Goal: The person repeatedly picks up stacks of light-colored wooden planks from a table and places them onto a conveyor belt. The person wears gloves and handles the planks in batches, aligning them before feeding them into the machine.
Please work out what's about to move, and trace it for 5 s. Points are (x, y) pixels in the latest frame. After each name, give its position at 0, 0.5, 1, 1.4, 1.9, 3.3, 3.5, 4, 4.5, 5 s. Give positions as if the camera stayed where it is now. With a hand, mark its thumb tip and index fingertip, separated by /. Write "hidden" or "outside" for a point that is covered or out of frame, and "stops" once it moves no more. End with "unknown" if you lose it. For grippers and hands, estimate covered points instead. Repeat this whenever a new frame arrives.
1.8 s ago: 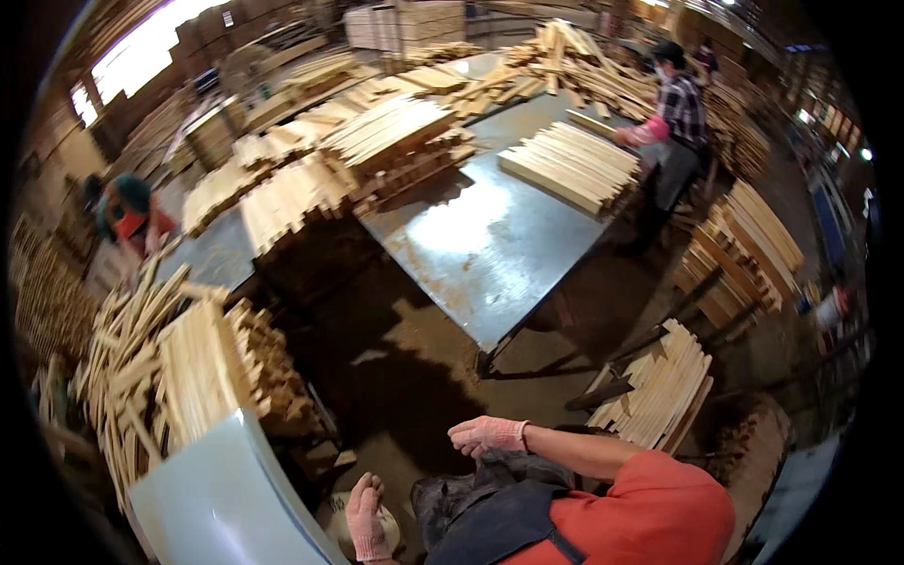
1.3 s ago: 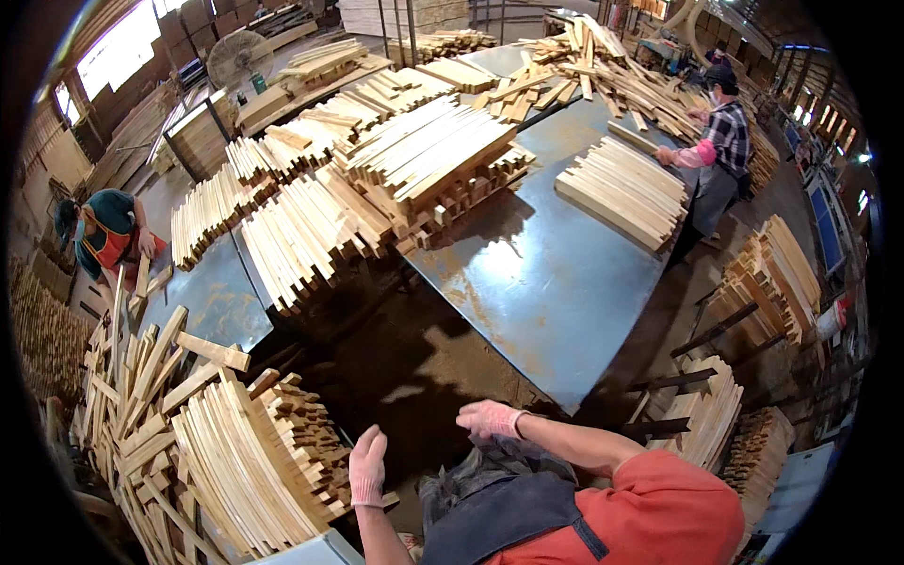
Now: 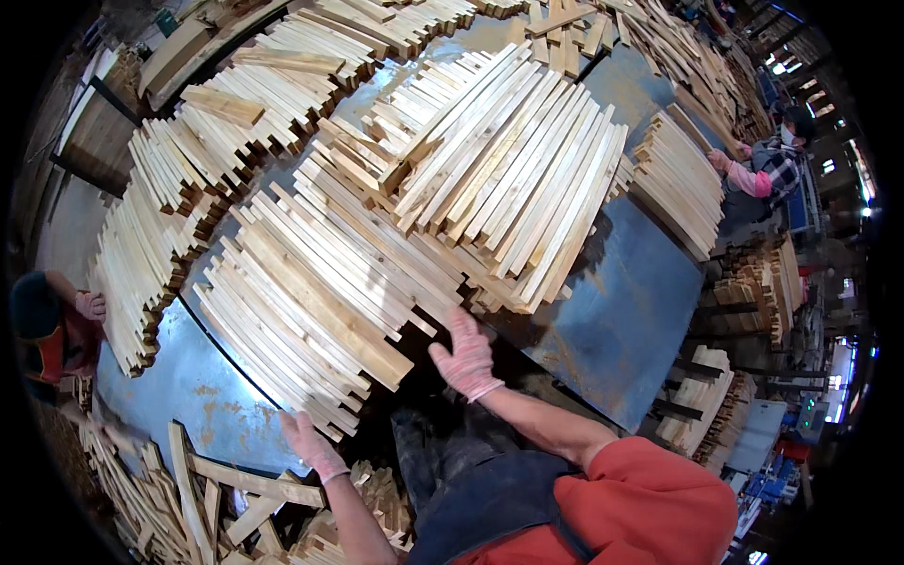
batch of light wooden planks: (322, 297) (322, 299) (317, 313) (326, 312) (372, 357) (515, 517) (502, 528) (530, 564) outside outside
left hand: (300, 412)/(281, 410) (294, 393)/(289, 387) (263, 406)/(245, 396) (283, 398)/(288, 389) (335, 432)/(341, 427) (538, 515)/(527, 506) (518, 540)/(509, 532) (536, 556)/outside outside (535, 562)/outside
right hand: (434, 348)/(454, 310) (459, 333)/(483, 308) (435, 273)/(440, 247) (440, 275)/(439, 255) (477, 297)/(463, 288) (417, 460)/(412, 461) (392, 462)/(394, 461) (469, 538)/(464, 535) outside/(498, 561) outside

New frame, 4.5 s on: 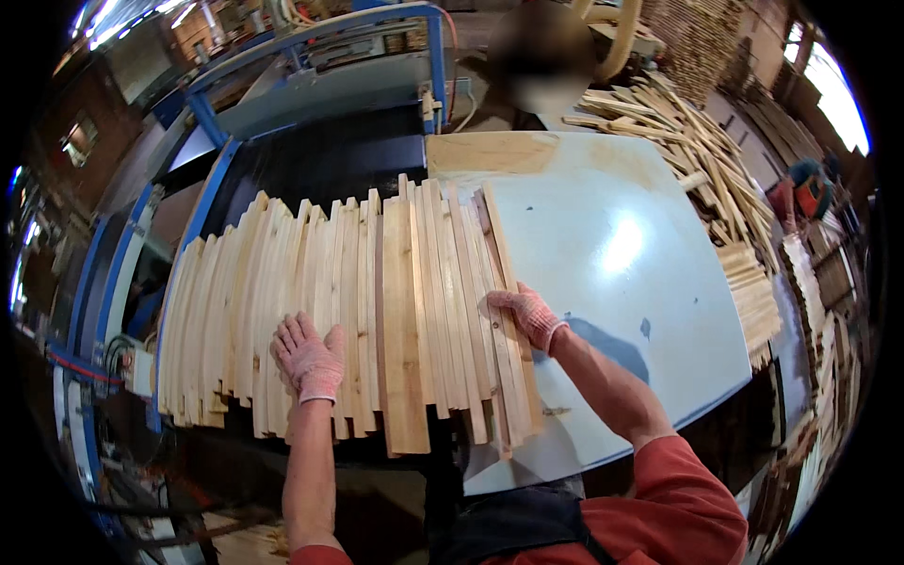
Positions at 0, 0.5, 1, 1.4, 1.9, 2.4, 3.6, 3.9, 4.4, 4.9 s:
batch of light wooden planks: (403, 314) (396, 295) (331, 297) (335, 302) (346, 303) (360, 312) (411, 200) stops
small bundle of light wooden planks: hidden hidden (468, 288) (500, 293) (532, 297) stops
left hand: (335, 330)/(298, 314) (423, 317)/(394, 278) (366, 294)/(352, 268) (460, 285)/(444, 277) (420, 339)/(412, 311) (371, 377)/(375, 362) (165, 358)/(145, 348) (223, 390)/(238, 377) (388, 422)/(402, 423) (523, 393)/(527, 393)
right hand: (492, 290)/(492, 290) (453, 296)/(482, 257) (416, 290)/(445, 248) (470, 290)/(504, 256) (421, 285)/(436, 266) (435, 283)/(443, 267) (547, 299)/(551, 274) (519, 308)/(532, 272) (446, 407)/(459, 383) (517, 432)/(531, 419)

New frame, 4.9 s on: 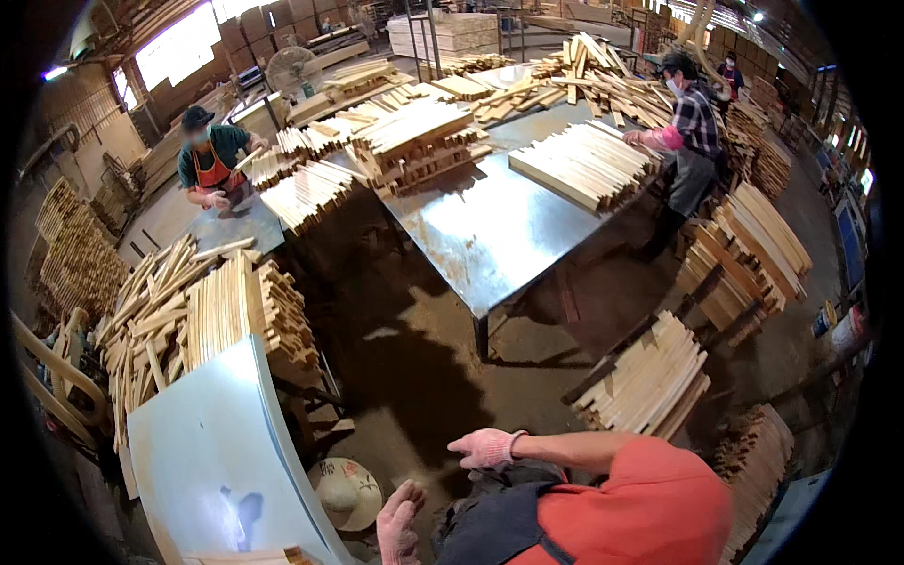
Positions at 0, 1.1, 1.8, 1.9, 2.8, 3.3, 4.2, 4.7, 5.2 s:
small bundle of light wooden planks: (247, 558) (247, 558) (247, 558) (247, 558) (247, 558) (247, 558) (247, 558) outside outside
batch of light wooden planks: (308, 192) (308, 192) (311, 186) (309, 188) (297, 180) (276, 228) (261, 444) (226, 497) (279, 533)
left hand: (406, 501)/(412, 485) (361, 325)/(358, 324) (315, 307)/(299, 320) (317, 312)/(301, 324) (340, 265)/(330, 279) (331, 301)/(315, 327) (335, 498)/(349, 505) (314, 542)/outside outside
right hand: (465, 463)/(451, 448) (430, 335)/(431, 326) (395, 210)/(412, 212) (384, 219)/(404, 231) (392, 201)/(410, 209) (308, 207)/(325, 208) (292, 377)/(306, 349) (272, 403)/(288, 374) (250, 383)/(254, 374)

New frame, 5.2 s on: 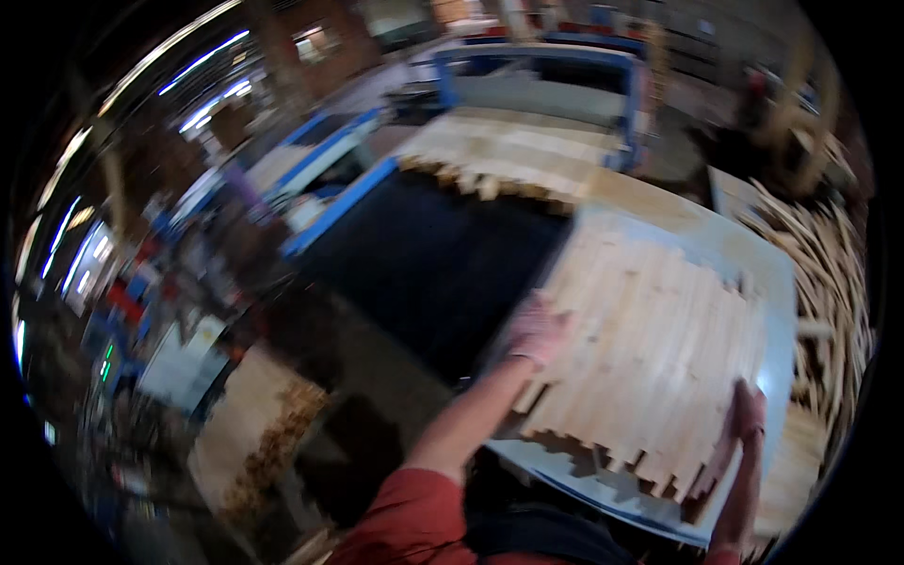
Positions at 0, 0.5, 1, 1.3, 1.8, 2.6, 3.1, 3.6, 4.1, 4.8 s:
small bundle of light wooden planks: (572, 325) (636, 317) (627, 316) (625, 319) (574, 294) (503, 263) (363, 175) hidden hidden hidden
batch of light wooden planks: (653, 356) (700, 343) (690, 346) (692, 357) (642, 341) (580, 332) (380, 181) (453, 199) hidden hidden
left hand: (563, 316)/(524, 293) (638, 322)/(615, 284) (635, 332)/(613, 294) (629, 342)/(608, 306) (561, 337)/(545, 299) (502, 331)/(500, 289) (398, 233)/(382, 214) (429, 182)/(427, 164) (584, 348)/(580, 358) (573, 412)/(569, 407)
right hand: (736, 379)/(737, 383) (796, 364)/(799, 371) (796, 367)/(795, 376) (791, 385)/(800, 394) (744, 392)/(759, 405) (716, 409)/(713, 434) (535, 304)/(542, 322) (489, 254)/(498, 259) (527, 446)/(524, 444) (502, 510)/(501, 504)

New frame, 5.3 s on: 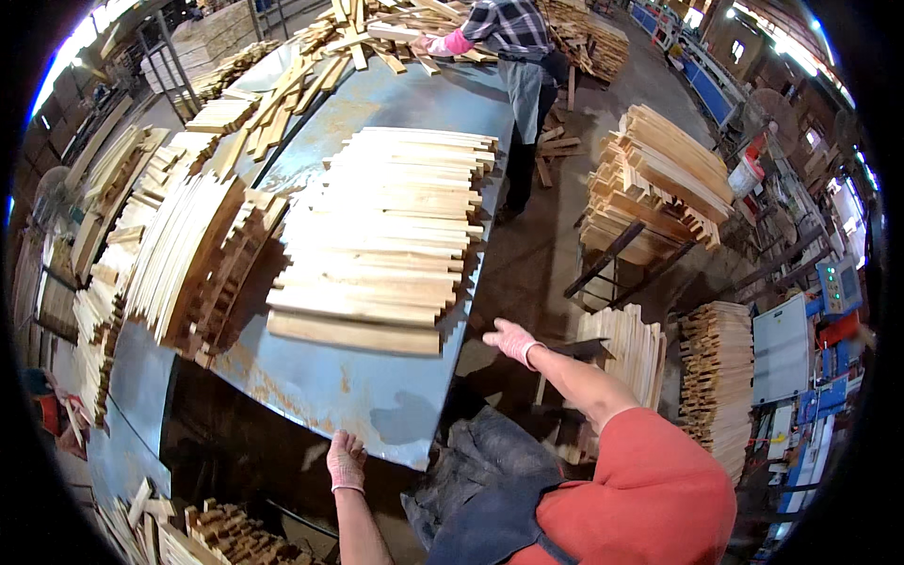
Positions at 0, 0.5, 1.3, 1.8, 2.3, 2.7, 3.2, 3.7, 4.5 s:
batch of light wooden planks: (379, 247) (380, 239) (376, 353) (356, 290) (371, 341) (405, 499) outside outside outside
left hand: (342, 431)/(346, 445) (345, 409)/(364, 408) (320, 460)/(313, 458) (330, 441)/(323, 439) (410, 464)/(406, 457) (437, 487)/(417, 478) outside outside outside
right hand: (484, 338)/(496, 322) (485, 221)/(495, 214) (486, 305)/(484, 287) (434, 278)/(431, 271) (484, 288)/(472, 286) (425, 279)/(429, 276) (330, 488)/(332, 474) (337, 536)/(339, 535) outside

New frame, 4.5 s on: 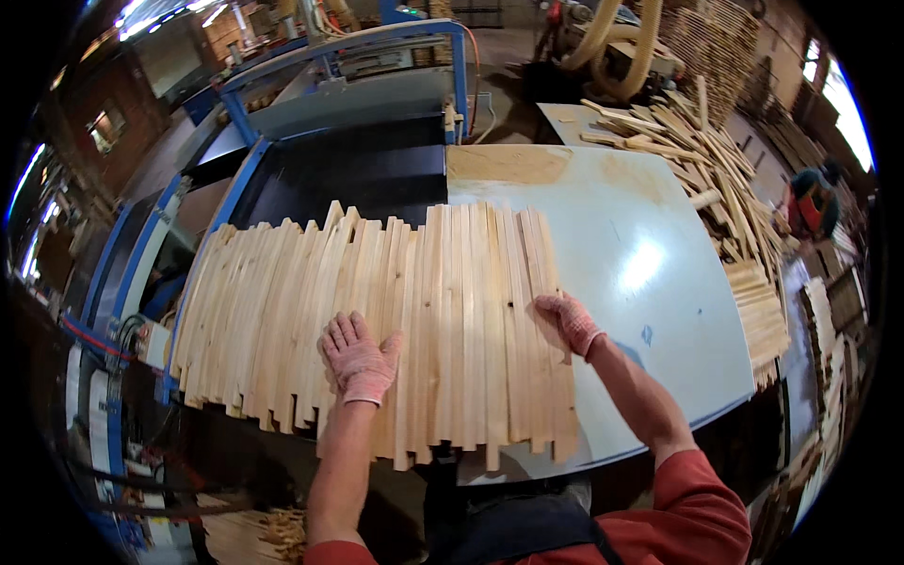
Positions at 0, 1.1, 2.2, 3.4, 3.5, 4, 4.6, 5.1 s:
batch of light wooden planks: (452, 332) (372, 322) (386, 147) (386, 147) (386, 147) (386, 147) hidden hidden
small bundle of light wooden planks: hidden (534, 307) (583, 306) (532, 317) (532, 317) (532, 317) hidden hidden
left hand: (396, 337)/(352, 313) (422, 353)/(400, 311) (231, 340)/(194, 330) (354, 456)/(374, 462) (353, 438)/(370, 447) (444, 424)/(448, 435) (553, 403)/(551, 410) (653, 406)/(650, 404)
right hand: (541, 299)/(539, 298) (474, 291)/(485, 257) (574, 301)/(573, 266) (406, 435)/(417, 402) (392, 444)/(400, 414) (462, 450)/(475, 435) (526, 451)/(534, 445) (595, 473)/(598, 475)

